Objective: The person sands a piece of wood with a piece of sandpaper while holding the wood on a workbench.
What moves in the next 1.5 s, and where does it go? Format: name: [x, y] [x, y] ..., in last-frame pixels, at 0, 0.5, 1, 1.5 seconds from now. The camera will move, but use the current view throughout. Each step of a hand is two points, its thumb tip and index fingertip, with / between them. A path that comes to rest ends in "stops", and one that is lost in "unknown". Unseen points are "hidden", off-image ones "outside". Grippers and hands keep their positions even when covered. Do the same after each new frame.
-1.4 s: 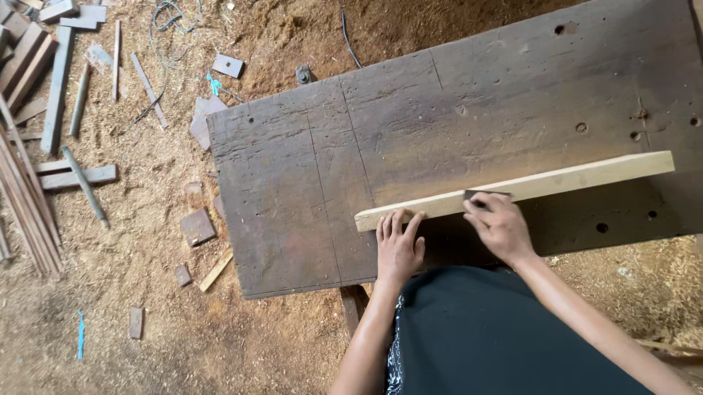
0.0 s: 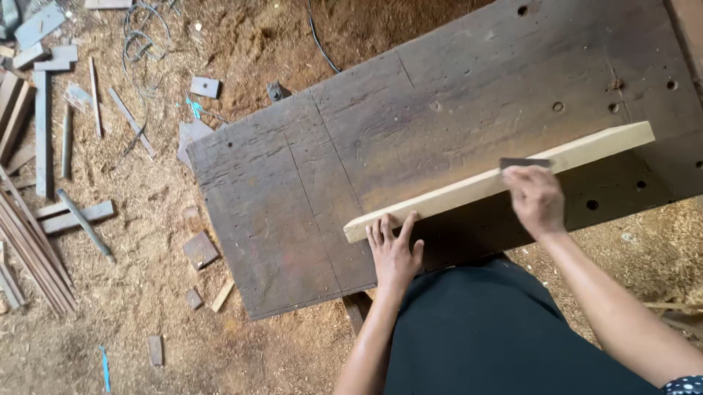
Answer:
dark piece of sandpaper: [524, 166] [503, 181] [474, 189] [459, 199]
right hand: [500, 189]/[493, 182] [478, 199]/[476, 192] [463, 211]/[462, 201] [462, 225]/[455, 214]

